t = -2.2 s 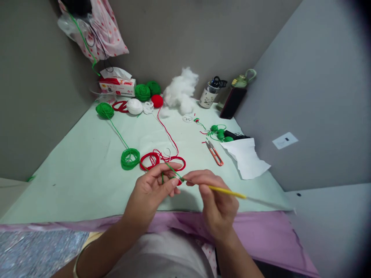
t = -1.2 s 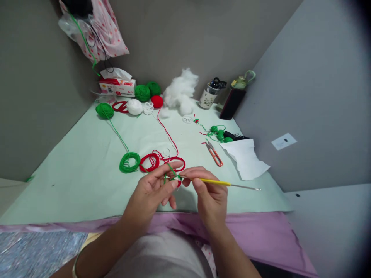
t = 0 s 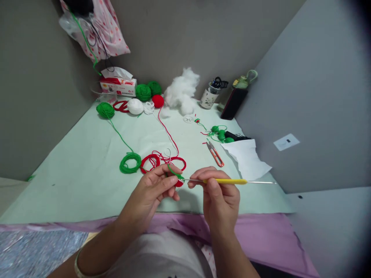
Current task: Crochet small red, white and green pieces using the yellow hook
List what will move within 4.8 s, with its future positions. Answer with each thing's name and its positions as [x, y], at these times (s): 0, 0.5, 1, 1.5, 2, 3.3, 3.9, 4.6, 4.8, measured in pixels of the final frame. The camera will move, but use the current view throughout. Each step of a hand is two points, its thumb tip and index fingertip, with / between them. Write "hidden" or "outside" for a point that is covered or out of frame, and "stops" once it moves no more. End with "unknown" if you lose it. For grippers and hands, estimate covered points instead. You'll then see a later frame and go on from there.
yellow crochet hook: [227, 181] [227, 180] [225, 208] [224, 211] [223, 196] [202, 226] [212, 207] [217, 172] [222, 177]
small red, white and green crochet piece: [179, 181] [181, 182] [181, 182] [187, 186] [186, 190] [185, 185] [181, 186] stops
green working yarn: [171, 169] [171, 170] [170, 170] [178, 171] [178, 173] [177, 171] [175, 169] stops
left hand: [182, 175]/[181, 173] [184, 177]/[181, 175] [183, 177]/[179, 176] [193, 185]/[189, 173] [192, 187]/[189, 171] [188, 185]/[186, 167] [185, 176]/[186, 167] [183, 178]/[186, 168] [182, 179]/[184, 167]
right hand: [209, 176]/[199, 179] [207, 175]/[198, 176] [196, 191]/[188, 183] [195, 189]/[189, 180] [195, 186]/[189, 184] [188, 192]/[177, 189] [188, 188]/[182, 179] [205, 171]/[196, 177] [204, 175]/[196, 178]

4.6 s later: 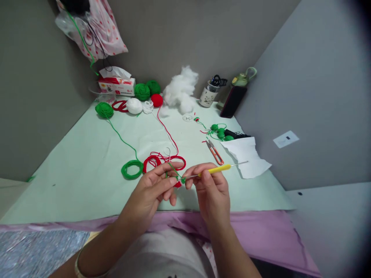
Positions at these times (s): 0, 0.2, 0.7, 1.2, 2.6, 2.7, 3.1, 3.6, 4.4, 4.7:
yellow crochet hook: [216, 170] [220, 174] [203, 210] [197, 209] [192, 219] [222, 193] [211, 192] [211, 170] [222, 185] [217, 195]
small red, white and green crochet piece: [180, 183] [180, 183] [180, 178] [173, 178] [176, 178] [174, 176] [177, 178] [177, 183] [174, 177] [174, 175]
right hand: [204, 169]/[195, 175] [203, 173]/[194, 176] [183, 187]/[178, 180] [181, 186]/[172, 179] [182, 189]/[173, 185] [195, 180]/[185, 177] [187, 180]/[180, 177] [203, 166]/[195, 172] [196, 176]/[187, 173] [189, 179]/[182, 172]

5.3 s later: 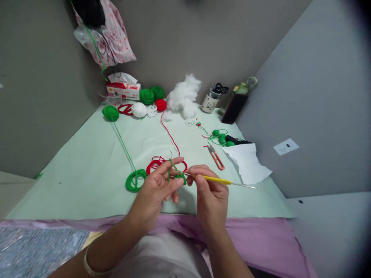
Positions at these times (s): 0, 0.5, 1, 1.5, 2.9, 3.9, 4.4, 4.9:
yellow crochet hook: [216, 180] [219, 195] [216, 207] [215, 211] [213, 191] [200, 203] [208, 201] [218, 181]
right hand: [196, 174]/[191, 172] [194, 181]/[188, 175] [193, 187]/[187, 180] [192, 189]/[186, 181] [190, 181]/[181, 176] [186, 184]/[178, 177] [192, 183]/[186, 177] [196, 174]/[191, 174]

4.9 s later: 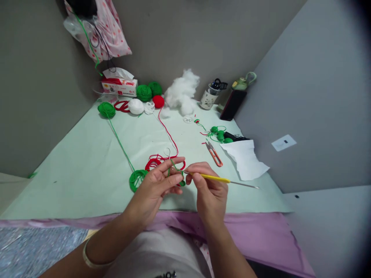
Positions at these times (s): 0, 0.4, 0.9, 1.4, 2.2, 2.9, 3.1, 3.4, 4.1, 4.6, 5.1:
yellow crochet hook: [214, 178] [212, 175] [216, 170] [220, 188] [215, 195] [213, 198] [213, 189] [214, 185] [216, 185] stops
small red, white and green crochet piece: [181, 181] [183, 185] [186, 187] [175, 174] [179, 173] [182, 177] [182, 176] [181, 180] [185, 186] stops
green working yarn: [173, 164] [176, 165] [179, 165] [167, 162] [159, 163] [160, 164] [161, 163] [162, 166] [167, 170] stops
left hand: [188, 173]/[186, 159] [187, 175]/[188, 163] [190, 184]/[187, 163] [176, 167]/[177, 156] [180, 171]/[175, 156] [176, 167]/[173, 157] [177, 168]/[173, 157] [179, 174]/[176, 160] [177, 184]/[180, 169] [178, 188]/[181, 172] [179, 187]/[181, 168]
right hand: [193, 172]/[187, 172] [194, 169]/[189, 170] [199, 162]/[193, 163] [197, 180]/[188, 180] [193, 182]/[188, 178] [192, 184]/[189, 180] [195, 180]/[194, 179] [196, 182]/[194, 180] stops

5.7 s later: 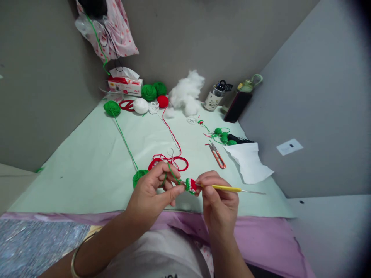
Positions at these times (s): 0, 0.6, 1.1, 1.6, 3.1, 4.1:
yellow crochet hook: [225, 188] [225, 188] [220, 185] [220, 182] [226, 177] [241, 194]
small red, white and green crochet piece: [192, 186] [192, 186] [191, 185] [190, 178] [196, 192] [189, 187]
green working yarn: [171, 170] [172, 173] [181, 168] [178, 163] [188, 169] [186, 168]
left hand: [185, 186]/[177, 181] [185, 187]/[177, 183] [197, 192]/[194, 161] [196, 185]/[189, 150] [201, 191]/[200, 161] [198, 179]/[198, 164]
right hand: [205, 185]/[202, 184] [204, 184]/[201, 183] [204, 182]/[200, 181] [205, 177]/[201, 176] [218, 178]/[215, 182] [223, 190]/[206, 188]

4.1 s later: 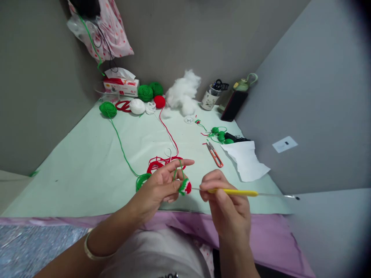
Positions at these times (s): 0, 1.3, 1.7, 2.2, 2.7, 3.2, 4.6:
yellow crochet hook: [235, 192] [228, 182] [225, 178] [212, 173] [134, 108] [142, 110] [196, 183]
small red, white and green crochet piece: [185, 187] [185, 185] [186, 183] [185, 176] [136, 122] [141, 125] [180, 171]
orange thread snips: [215, 154] [215, 154] [215, 154] [215, 154] [212, 145] [175, 153] [186, 147]
green working yarn: [181, 168] [179, 169] [180, 170] [179, 161] [143, 140] [148, 144] [166, 165]
left hand: [193, 178]/[194, 164] [186, 189]/[188, 167] [189, 186]/[192, 175] [190, 164]/[184, 173] [137, 114]/[138, 116] [142, 119]/[146, 117] [185, 172]/[177, 164]
right hand: [217, 189]/[201, 187] [217, 179]/[206, 184] [213, 174]/[202, 180] [193, 169]/[187, 161] [216, 151]/[211, 152] [166, 158]/[172, 162] [179, 176]/[178, 171]

